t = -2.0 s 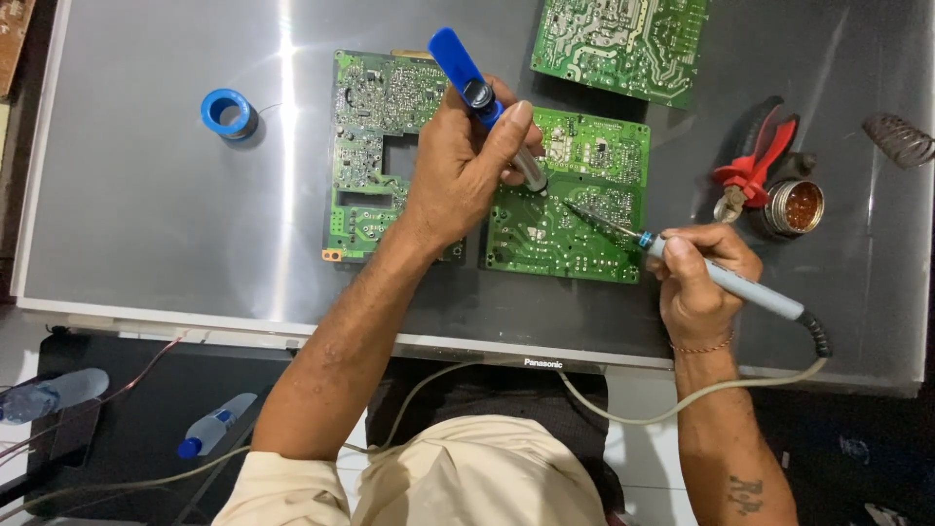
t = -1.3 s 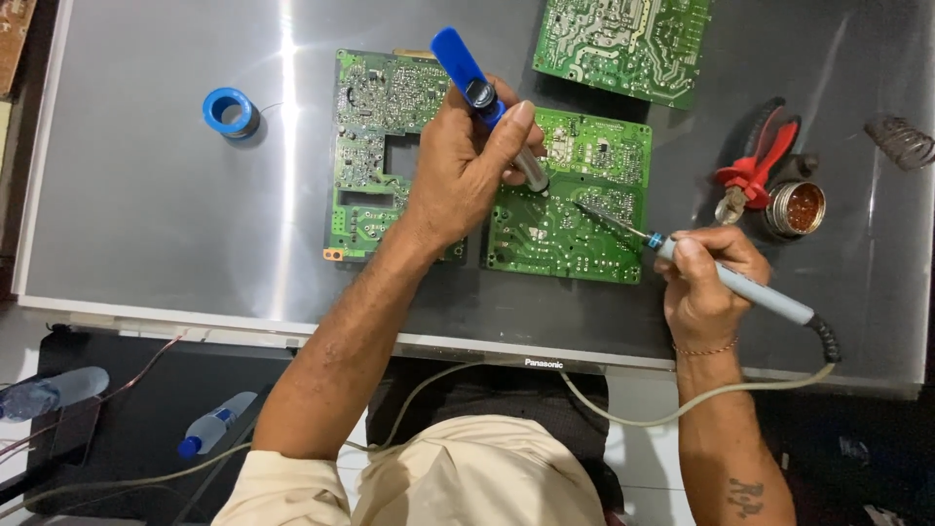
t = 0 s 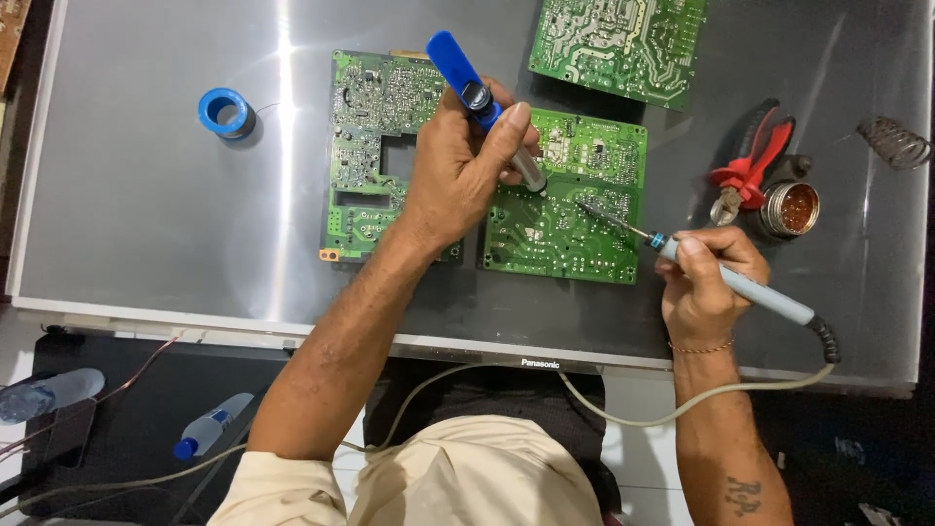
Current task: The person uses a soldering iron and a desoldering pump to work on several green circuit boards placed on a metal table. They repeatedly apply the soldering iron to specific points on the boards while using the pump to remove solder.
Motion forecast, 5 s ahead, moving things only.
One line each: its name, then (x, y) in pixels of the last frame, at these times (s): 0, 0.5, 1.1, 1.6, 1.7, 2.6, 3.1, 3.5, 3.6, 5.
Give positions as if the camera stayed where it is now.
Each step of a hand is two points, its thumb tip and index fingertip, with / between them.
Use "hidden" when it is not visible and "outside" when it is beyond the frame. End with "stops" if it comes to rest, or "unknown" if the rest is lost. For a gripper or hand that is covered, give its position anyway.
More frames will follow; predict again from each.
blue and silver desoldering pump: (488, 114) (518, 131) (514, 131) (511, 131) (512, 129) (504, 122) (495, 108) (529, 76) (548, 65) (533, 87)
light blue soldering iron: (710, 269) (712, 269) (710, 268) (738, 262) (742, 249) (721, 230) stops
left hand: (519, 116)/(515, 110) (544, 132)/(544, 125) (540, 133)/(541, 124) (541, 133)/(542, 129) (540, 133)/(543, 129) (532, 124)/(532, 120) (521, 102)/(524, 102) (558, 75)/(554, 69) (579, 65)/(572, 64) (562, 89)/(555, 78)
right hand: (689, 241)/(682, 244) (690, 240)/(683, 245) (691, 239)/(683, 244) (720, 234)/(717, 241) (720, 217)/(719, 230) (700, 202)/(694, 209) stops

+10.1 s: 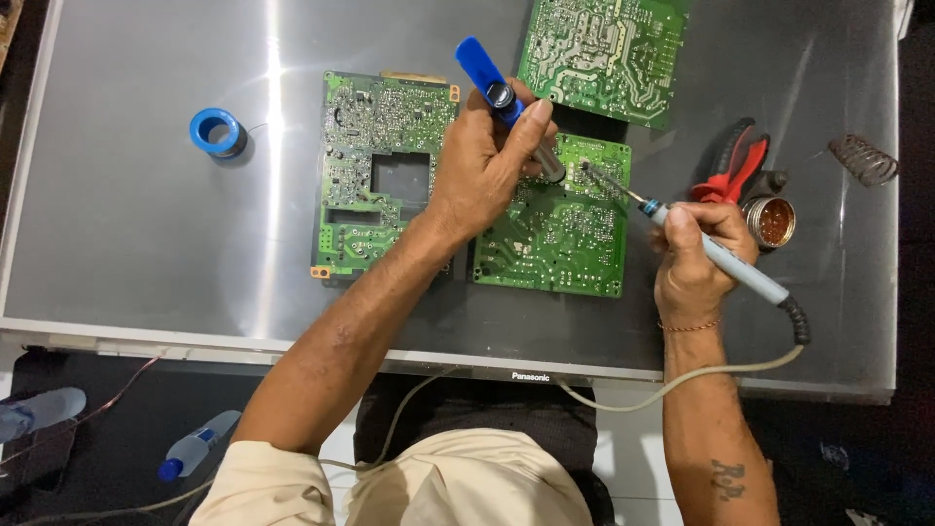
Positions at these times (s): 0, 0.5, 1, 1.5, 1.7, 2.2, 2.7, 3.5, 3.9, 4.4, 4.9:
blue and silver desoldering pump: (511, 111) (495, 89) (470, 96) (499, 121) (492, 127) (494, 129) (493, 127) (491, 126) (473, 111) (510, 137) (527, 158)
light blue soldering iron: (698, 241) (711, 242) (682, 251) (690, 293) (702, 282) (686, 281) (690, 283) (698, 289) (689, 323) (690, 333) (689, 333)
left hand: (543, 111)/(539, 107) (524, 93)/(519, 84) (502, 93)/(497, 89) (530, 125)/(527, 126) (526, 132)/(520, 125) (525, 136)/(520, 136) (525, 136)/(519, 131) (523, 135)/(517, 129) (505, 116)/(507, 104) (545, 150)/(539, 146) (558, 171)/(552, 161)
right hand: (680, 210)/(677, 216) (701, 218)/(690, 216) (670, 228)/(660, 223) (672, 260)/(664, 256) (684, 245)/(678, 247) (668, 250)/(663, 246) (673, 249)/(670, 245) (685, 260)/(680, 256) (674, 295)/(671, 294) (672, 308)/(667, 309) (672, 307)/(668, 307)

